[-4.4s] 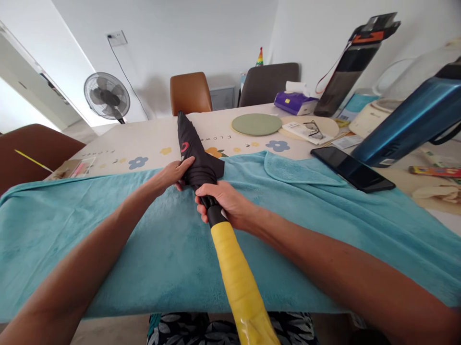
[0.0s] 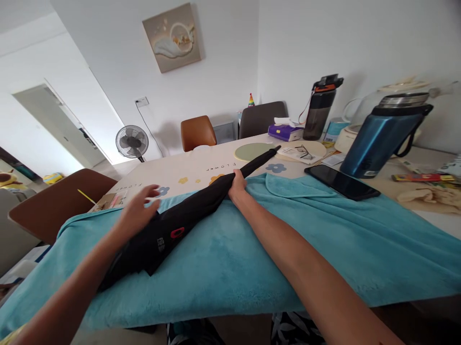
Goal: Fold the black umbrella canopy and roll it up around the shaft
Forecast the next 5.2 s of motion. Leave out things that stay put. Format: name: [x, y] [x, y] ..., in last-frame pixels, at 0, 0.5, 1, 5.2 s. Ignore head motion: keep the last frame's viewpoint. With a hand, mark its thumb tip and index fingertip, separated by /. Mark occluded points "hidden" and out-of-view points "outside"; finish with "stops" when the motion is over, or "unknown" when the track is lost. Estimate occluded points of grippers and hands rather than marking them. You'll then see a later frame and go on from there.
black umbrella with yellow handle: [176, 218] [182, 224] [186, 226] [202, 206]
left hand: [160, 199]/[159, 185] [202, 207]/[199, 213] [196, 218]/[199, 219] [172, 244]/[165, 227]
right hand: [234, 171]/[234, 172] [239, 168]/[234, 169] stops

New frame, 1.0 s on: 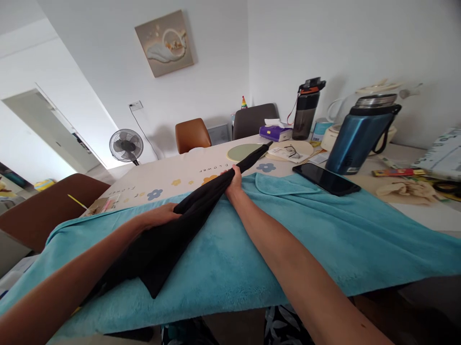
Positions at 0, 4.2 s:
black umbrella with yellow handle: [176, 226] [193, 206]
left hand: [185, 218]/[189, 219] [163, 244]/[156, 228]

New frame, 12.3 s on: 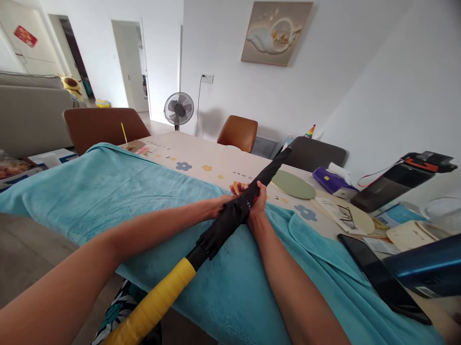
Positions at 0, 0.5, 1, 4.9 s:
right hand: [258, 183]/[252, 188] [246, 178]/[244, 185] [247, 186]/[247, 188] [255, 181]/[252, 187]

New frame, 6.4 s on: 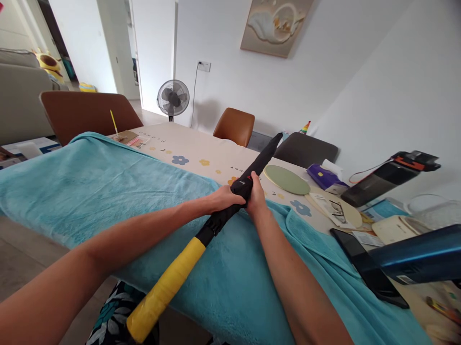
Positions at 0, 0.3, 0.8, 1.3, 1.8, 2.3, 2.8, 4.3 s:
black umbrella with yellow handle: [235, 196] [233, 197] [240, 202] [227, 193] [226, 194] [224, 196] [228, 199] [202, 176]
left hand: [245, 201]/[240, 202] [241, 205]/[236, 201] [248, 193]/[251, 210] [239, 199]/[234, 201] [235, 203]/[227, 202] [235, 204]/[225, 203] [213, 237]/[207, 218] unknown
right hand: [253, 172]/[245, 177] [247, 174]/[245, 181] [255, 178]/[248, 184] [243, 177]/[242, 180] [241, 181]/[239, 181] [242, 185]/[243, 186] [243, 188]/[244, 185] [251, 188]/[253, 188]

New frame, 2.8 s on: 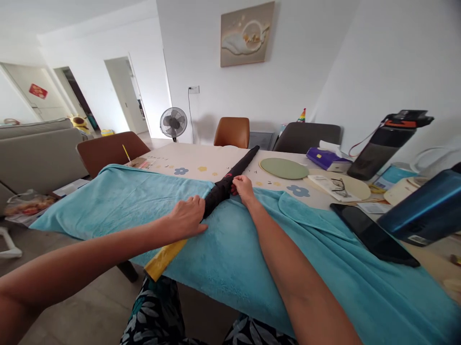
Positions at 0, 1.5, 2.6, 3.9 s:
black umbrella with yellow handle: [218, 193] [197, 179] [189, 172] [191, 174]
right hand: [233, 182]/[234, 179] [241, 181]/[242, 181] [246, 178]/[248, 177] [242, 164]/[243, 162]

